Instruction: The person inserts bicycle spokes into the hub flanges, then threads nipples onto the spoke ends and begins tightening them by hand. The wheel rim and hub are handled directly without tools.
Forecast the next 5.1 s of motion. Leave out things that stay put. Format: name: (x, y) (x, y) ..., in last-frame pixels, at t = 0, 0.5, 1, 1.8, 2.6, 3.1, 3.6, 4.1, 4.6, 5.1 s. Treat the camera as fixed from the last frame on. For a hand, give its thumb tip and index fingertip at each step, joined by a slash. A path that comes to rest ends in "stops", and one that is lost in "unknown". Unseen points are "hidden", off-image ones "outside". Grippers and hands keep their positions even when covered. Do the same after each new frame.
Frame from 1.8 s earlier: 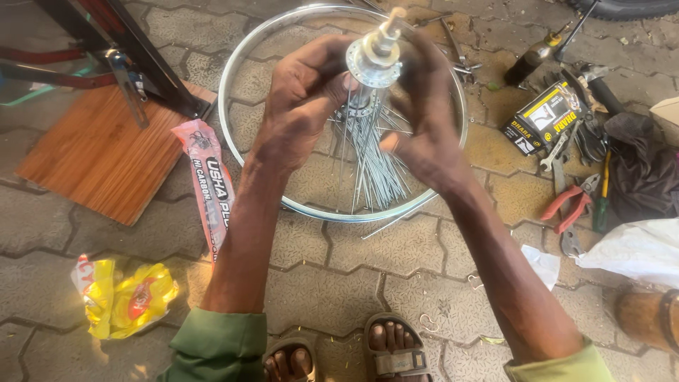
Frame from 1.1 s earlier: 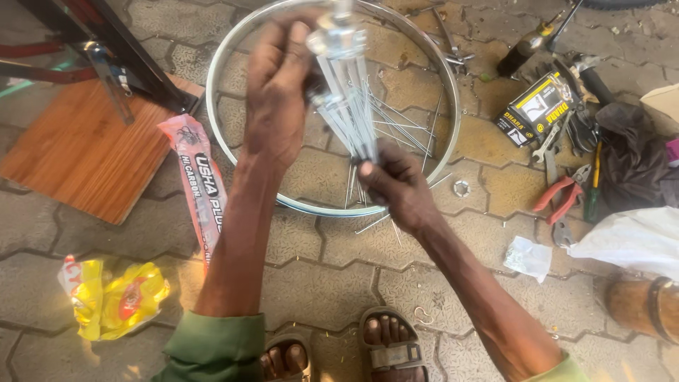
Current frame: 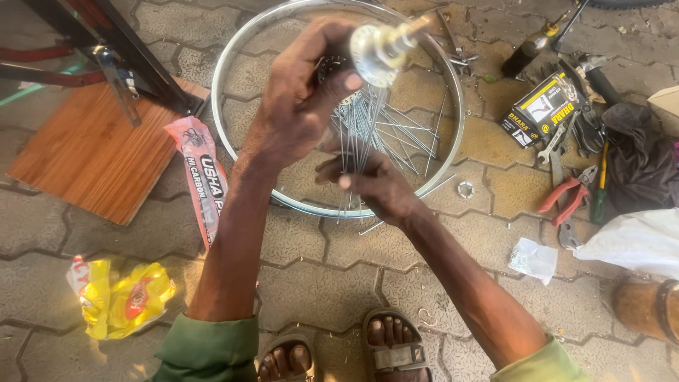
silver bicycle hub with spokes: (363, 64) (346, 70) (331, 81) (285, 77) (317, 79) (339, 87) (343, 88) (347, 90) (349, 93) (351, 98)
small bunch of steel spokes: hidden hidden hidden hidden (533, 29) (443, 40) (446, 46) (445, 51) (457, 51) (416, 57)
left hand: (364, 75)/(365, 47) (336, 73)/(357, 58) (336, 108)/(326, 104) (286, 78)/(289, 54) (317, 94)/(323, 61) (340, 106)/(346, 74) (345, 106)/(351, 74) (348, 108)/(353, 75) (349, 115)/(354, 82) (354, 112)/(364, 85)
right hand: (336, 184)/(324, 143) (358, 190)/(342, 177) (416, 167)/(426, 138) (375, 117)/(375, 115) (483, 44)/(486, 29) outside outside/(483, 8) (518, 10)/(485, 12) (516, 22)/outside (391, 87)/(387, 48)

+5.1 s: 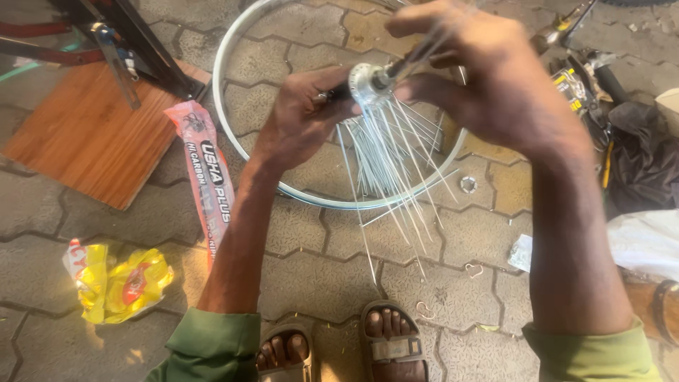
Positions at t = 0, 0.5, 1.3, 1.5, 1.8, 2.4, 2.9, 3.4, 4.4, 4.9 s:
silver bicycle hub with spokes: (356, 87) (273, 61) (255, 37) (277, 44) (321, 53) (349, 66) (352, 71) (350, 69) (358, 78) (361, 84)
small bunch of steel spokes: hidden hidden (437, 84) (478, 108) (492, 85) (513, 29) (486, 28) (489, 55) (531, 31) (494, 45)
left hand: (359, 102)/(370, 74) (284, 78)/(272, 64) (267, 52)/(252, 48) (286, 59)/(267, 41) (322, 68)/(306, 44) (346, 85)/(337, 60) (351, 93)/(339, 70) (349, 90)/(338, 65) (353, 93)/(349, 78) (358, 100)/(354, 83)
right hand: (400, 75)/(397, 34) (378, 115)/(378, 111) (430, 91)/(425, 92) (456, 110)/(451, 107) (453, 110)/(443, 95) (491, 41)/(503, 34) (475, 36)/(479, 21) (471, 80)/(466, 74) (592, 10)/(533, 44) (616, 17)/(551, 16)

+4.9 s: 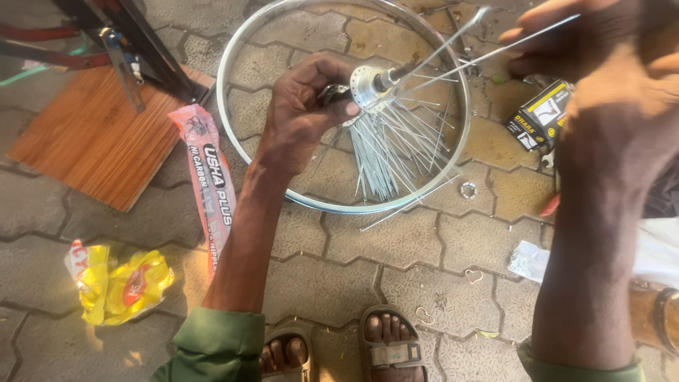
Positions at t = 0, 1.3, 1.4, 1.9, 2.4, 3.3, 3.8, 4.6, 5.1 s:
silver bicycle hub with spokes: (363, 90) (281, 63) (285, 64) (310, 62) (329, 63) (338, 67) (347, 65) (355, 72) (358, 71)
small bunch of steel spokes: hidden hidden hidden (481, 76) (512, 43) (494, 74) (445, 54) (448, 57) (464, 54)
left hand: (360, 105)/(356, 89) (272, 81)/(248, 67) (277, 81)/(255, 74) (297, 78)/(279, 66) (314, 80)/(299, 73) (325, 77)/(312, 71) (330, 74)/(321, 65) (340, 83)/(325, 73) (344, 81)/(334, 65)
right hand: (613, 27)/(550, 25) (365, 123)/(380, 112) (375, 107)/(378, 111) (462, 85)/(470, 77) (534, 12)/(519, 21) (482, 56)/(464, 60) (483, 43)/(476, 22) (414, 56)/(435, 39) (450, 71)/(465, 46)

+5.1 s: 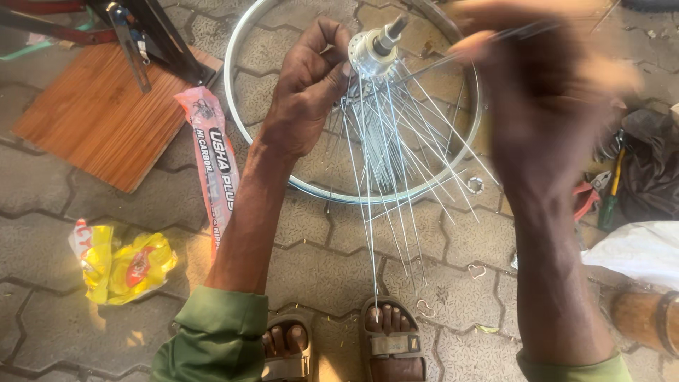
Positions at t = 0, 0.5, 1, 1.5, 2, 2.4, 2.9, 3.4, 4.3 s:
silver bicycle hub with spokes: (369, 58) (403, 89) (404, 57) (377, 35) (448, 122) (402, 194) (355, 157) (361, 154) (350, 133)
left hand: (355, 68)/(345, 51) (387, 79)/(396, 64) (393, 59)/(393, 40) (371, 36)/(383, 11) (380, 70)/(414, 37) (423, 144)/(428, 145) (348, 103)/(349, 99) (348, 100)/(352, 98) (315, 68)/(321, 76)
right hand: (467, 60)/(484, 35) (515, 32)/(416, 26) (412, 75)/(366, 95) (368, 187)/(352, 163) (501, 16)/(499, 26) (413, 103)/(426, 50) (380, 110)/(389, 105) (381, 113)/(381, 113) (382, 116)/(387, 117)

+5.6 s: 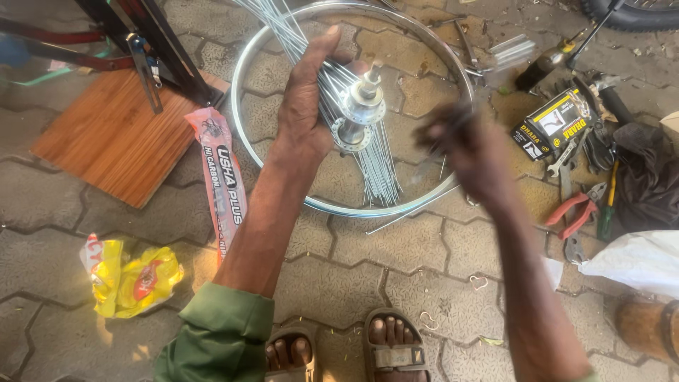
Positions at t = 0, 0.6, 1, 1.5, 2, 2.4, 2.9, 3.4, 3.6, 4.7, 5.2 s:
silver bicycle hub with spokes: (359, 112) (358, 123) (364, 132) (361, 121) (364, 116) (363, 113) (371, 108) (374, 109) (373, 110) (347, 120) (359, 117)
small bunch of steel spokes: (469, 106) (519, 72) (458, 56) (487, 65) (486, 69) (482, 74) (481, 82) (475, 83) (473, 83) hidden hidden
small bunch of steel spokes: hidden hidden hidden hidden hidden hidden hidden hidden hidden (386, 128) (450, 123)
left hand: (333, 39)/(343, 51) (340, 50)/(346, 60) (351, 60)/(360, 67) (338, 49)/(346, 60) (334, 48)/(343, 55) (332, 47)/(342, 53) (332, 50)/(341, 52) (335, 51)/(342, 52) (333, 53)/(342, 55) (305, 70)/(309, 72) (319, 63)/(324, 63)
right hand: (440, 125)/(430, 121) (525, 50)/(529, 44) (454, 79)/(444, 66) (474, 66)/(482, 44) (466, 77)/(465, 64) (469, 72)/(470, 54) (474, 83)/(482, 67) (454, 85)/(467, 72) (445, 90)/(458, 77) (387, 129)/(385, 131) (429, 141)/(418, 135)

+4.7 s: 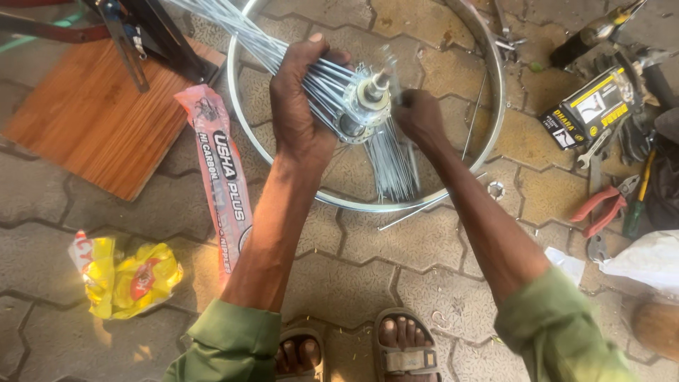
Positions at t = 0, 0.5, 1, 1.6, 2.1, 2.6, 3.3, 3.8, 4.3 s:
silver bicycle hub with spokes: (363, 106) (376, 104) (380, 107) (393, 116) (394, 109) (392, 100) (392, 88) (405, 95) (385, 69)
small bunch of steel spokes: (399, 106) (477, 109) (604, 67) (567, 73) (542, 84) (565, 83) (534, 67) hidden hidden
left hand: (316, 46)/(320, 48) (333, 38)/(338, 38) (339, 32)/(346, 37) (361, 45)/(373, 52) (357, 41)/(369, 43) (343, 42)/(352, 40) (339, 29)/(344, 26) outside outside
right hand: (400, 107)/(397, 109) (451, 129)/(439, 122) (640, 32)/(624, 29) (607, 32)/(599, 12) (556, 69)/(527, 77) (632, 42)/(636, 9) (488, 95)/(481, 89) (397, 99)/(388, 109) (449, 166)/(383, 171)

